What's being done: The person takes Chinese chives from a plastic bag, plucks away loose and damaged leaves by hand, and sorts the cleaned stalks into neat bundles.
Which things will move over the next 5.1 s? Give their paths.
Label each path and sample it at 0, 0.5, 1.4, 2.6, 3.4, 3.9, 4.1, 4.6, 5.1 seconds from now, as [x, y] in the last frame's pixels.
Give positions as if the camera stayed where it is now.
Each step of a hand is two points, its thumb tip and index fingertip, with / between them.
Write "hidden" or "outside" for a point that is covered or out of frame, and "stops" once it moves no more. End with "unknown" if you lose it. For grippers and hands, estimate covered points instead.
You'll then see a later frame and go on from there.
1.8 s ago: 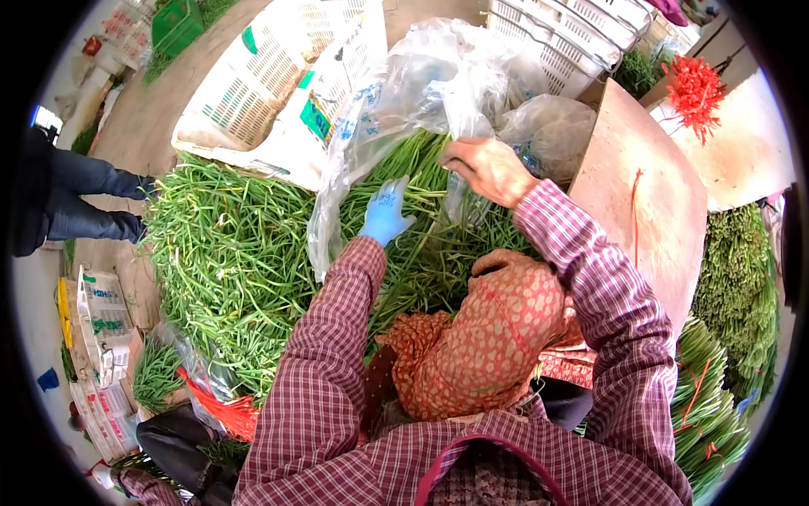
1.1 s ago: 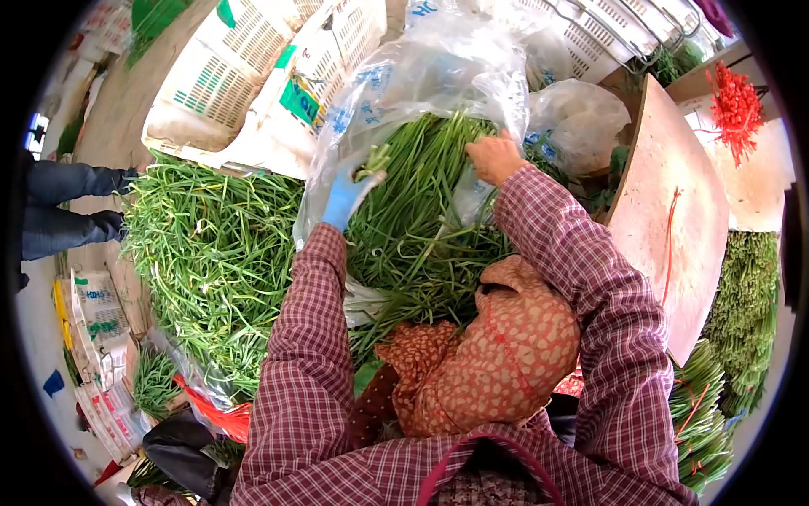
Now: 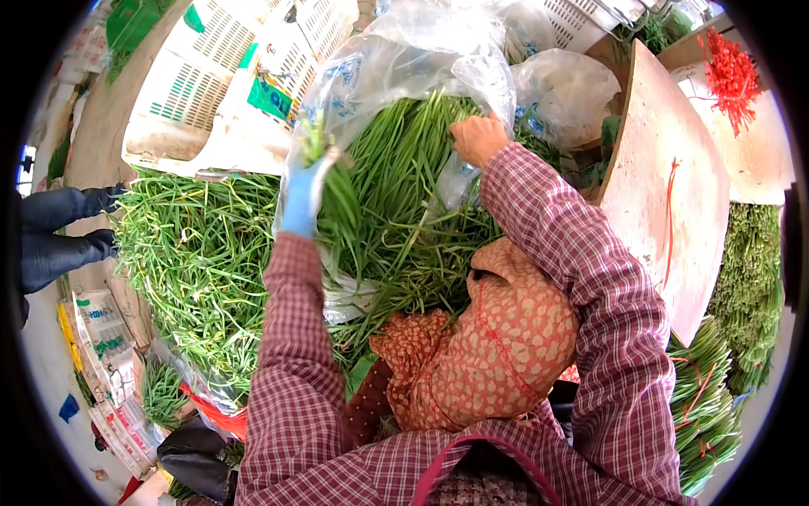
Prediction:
clear plastic bag with blue print: [402, 101] [389, 103] [409, 71] [429, 68] [393, 107] [349, 127] stops
bunch of Chinese chives: [335, 196] [386, 295] [395, 144] [371, 164] [326, 230] [207, 378] [224, 387] [193, 422] [179, 419]
left hand: [336, 145]/[328, 139] [452, 304]/[453, 274] [399, 111]/[389, 104] [379, 140]/[363, 118] [313, 255]/[321, 196] [94, 347]/[96, 299] [119, 375]/[119, 331] [216, 463]/[185, 409] [258, 483]/[231, 419]
right hand: [462, 137]/[466, 143] [415, 195]/[402, 175] [424, 21]/[442, 13] [442, 28]/[463, 25] [419, 153]/[461, 135] [265, 498]/[183, 241] [304, 463]/[256, 327] [252, 474]/[193, 403] [298, 438]/[240, 435]

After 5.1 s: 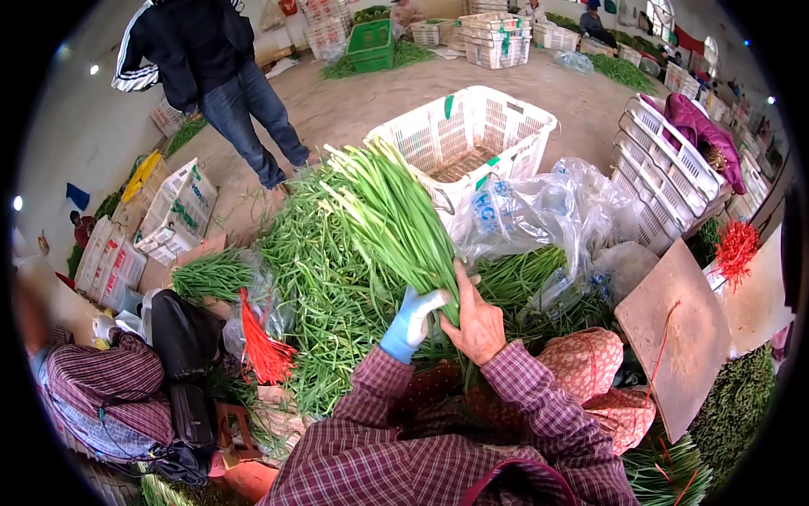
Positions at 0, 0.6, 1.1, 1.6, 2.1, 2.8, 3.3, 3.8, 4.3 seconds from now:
bunch of Chinese chives: [407, 240] [371, 259] [361, 265] [397, 263] [420, 270] [412, 290] [365, 279] [385, 291] [370, 288]
left hand: [444, 289]/[453, 259] [409, 306]/[403, 284] [397, 323]/[390, 298] [420, 336]/[417, 307] [430, 337]/[429, 306] [405, 351]/[412, 328] [360, 346]/[371, 330] [368, 356]/[385, 334] [343, 342]/[369, 343]
right hand: [443, 317]/[463, 261] [422, 287]/[423, 268] [386, 225]/[405, 189] [438, 238]/[454, 221] [485, 237]/[495, 239] [559, 180]/[558, 171] [455, 260]/[467, 242] [507, 201]/[508, 194] [449, 281]/[461, 223]

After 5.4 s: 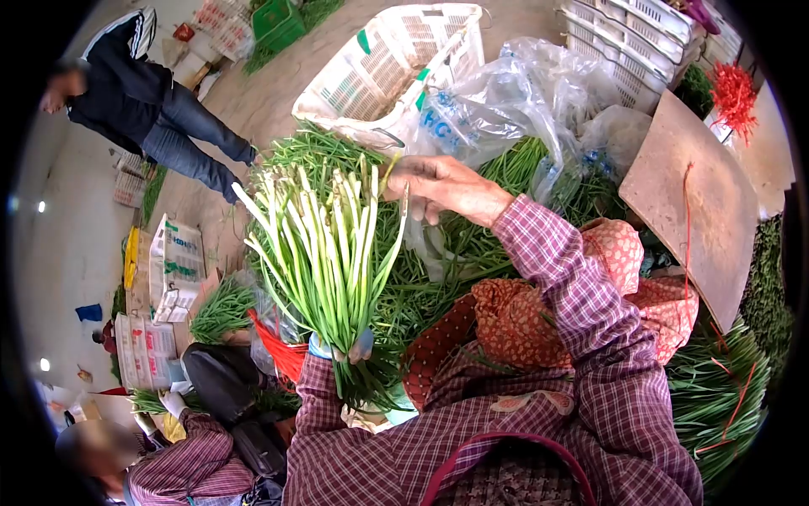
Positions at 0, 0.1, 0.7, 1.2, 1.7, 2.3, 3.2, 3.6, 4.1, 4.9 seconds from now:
bunch of Chinese chives: [331, 278] [334, 279] [350, 265] [357, 261] [378, 255] [344, 249] [343, 241] [340, 237] [352, 240] [357, 245]
left hand: [328, 344]/[354, 333] [329, 345]/[355, 332] [359, 340]/[367, 305] [366, 328]/[363, 287] [369, 318]/[369, 283] [333, 282]/[320, 241] [319, 269]/[336, 220] [308, 276]/[313, 224] [314, 275]/[325, 224] [314, 275]/[339, 225]
right hand: [390, 190]/[385, 180] [392, 177]/[386, 183] [403, 178]/[398, 149] [460, 94]/[462, 99] [391, 218]/[369, 175] [447, 116]/[446, 124] [391, 217]/[393, 202] [463, 205]/[470, 193] [422, 188]/[427, 181] [400, 183]/[406, 166]

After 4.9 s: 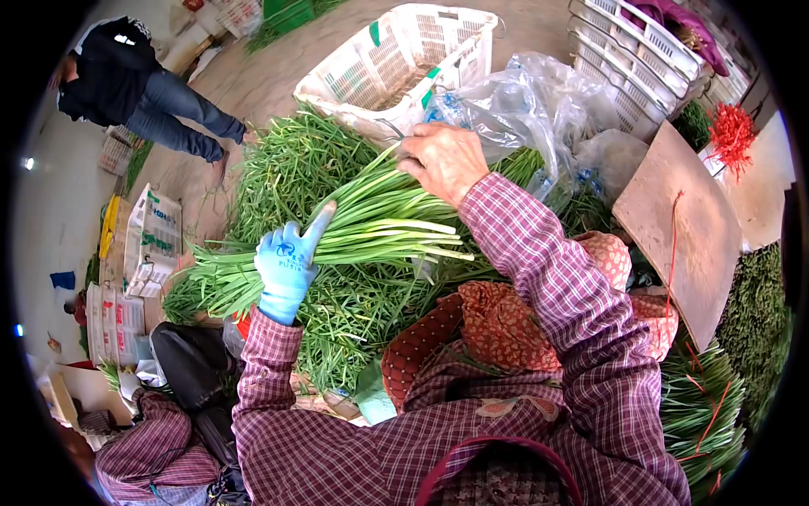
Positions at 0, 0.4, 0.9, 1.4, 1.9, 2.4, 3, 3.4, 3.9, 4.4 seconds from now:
bunch of Chinese chives: [348, 228] [327, 219] [336, 210] [328, 207] [352, 222] [339, 234] [359, 237] [476, 225] [576, 266] [573, 271]
left hand: [298, 255]/[332, 205] [293, 255]/[299, 201] [310, 249]/[311, 192] [329, 249]/[318, 217] [363, 265]/[357, 233] [356, 275]/[354, 251] [371, 276]/[378, 263] [494, 300]/[496, 277] [573, 357]/[571, 317] [572, 248]/[550, 204]
right hand: [402, 168]/[410, 152] [487, 137]/[482, 139] [392, 197]/[387, 216] [435, 239]/[437, 230] [387, 193]/[394, 181] [440, 309]/[441, 302] [448, 181]/[438, 166] [537, 101]/[489, 109] [597, 163]/[564, 137] [583, 169]/[555, 153]

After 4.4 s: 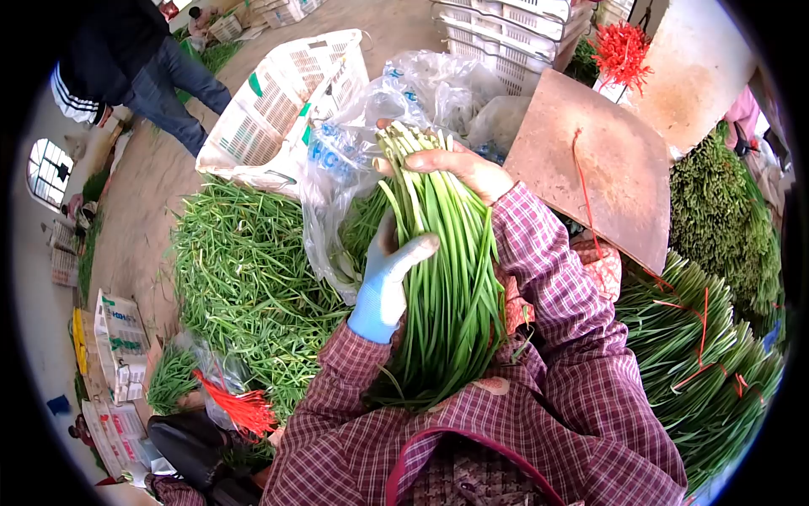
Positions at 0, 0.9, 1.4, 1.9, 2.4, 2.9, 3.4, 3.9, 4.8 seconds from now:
bunch of Chinese chives: [442, 259] [425, 265] [425, 266] [419, 269] [413, 271] [418, 271] [399, 211] [373, 132] [344, 275]
left hand: [426, 240]/[409, 202] [377, 241]/[395, 224] [401, 234]/[386, 202] [356, 222]/[361, 204] [349, 183]/[345, 179] [368, 210]/[363, 217] [264, 206]/[276, 210] [92, 192]/[103, 190] [260, 188]/[290, 140]
right hand: [411, 161]/[385, 157] [392, 165]/[379, 154] [376, 174]/[368, 143] [385, 170]/[378, 141] [371, 179]/[366, 147] [372, 179]/[365, 149] unknown

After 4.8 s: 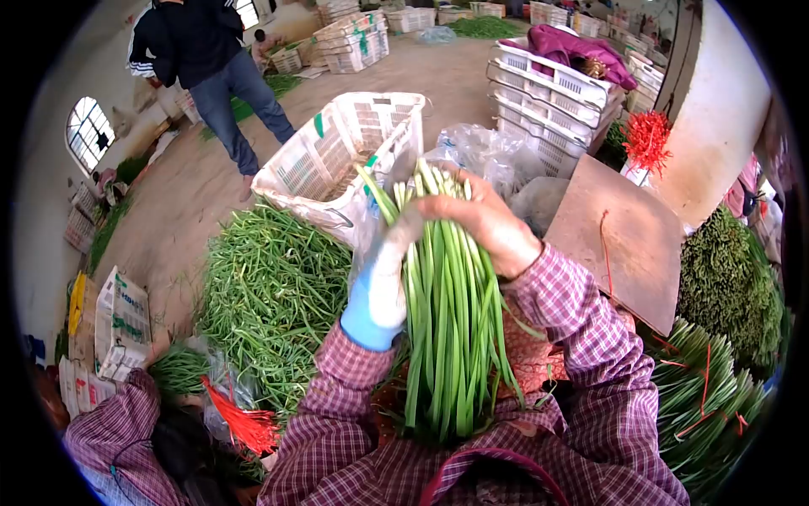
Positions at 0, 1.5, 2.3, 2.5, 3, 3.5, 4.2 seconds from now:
bunch of Chinese chives: [449, 297] [456, 333] [441, 332] [421, 313] [326, 225] [356, 219] [364, 233]
left hand: [405, 214]/[418, 185] [431, 244]/[445, 218] [411, 239]/[421, 209] [392, 213]/[398, 185] [238, 115]/[233, 99] [266, 119]/[260, 100] [322, 142]/[314, 116]
right hand: [419, 208]/[416, 174] [519, 169]/[472, 172] [458, 268]/[466, 262] [438, 244]/[449, 229] [449, 289]/[451, 262] [461, 236]/[463, 229] [446, 222]/[453, 215]

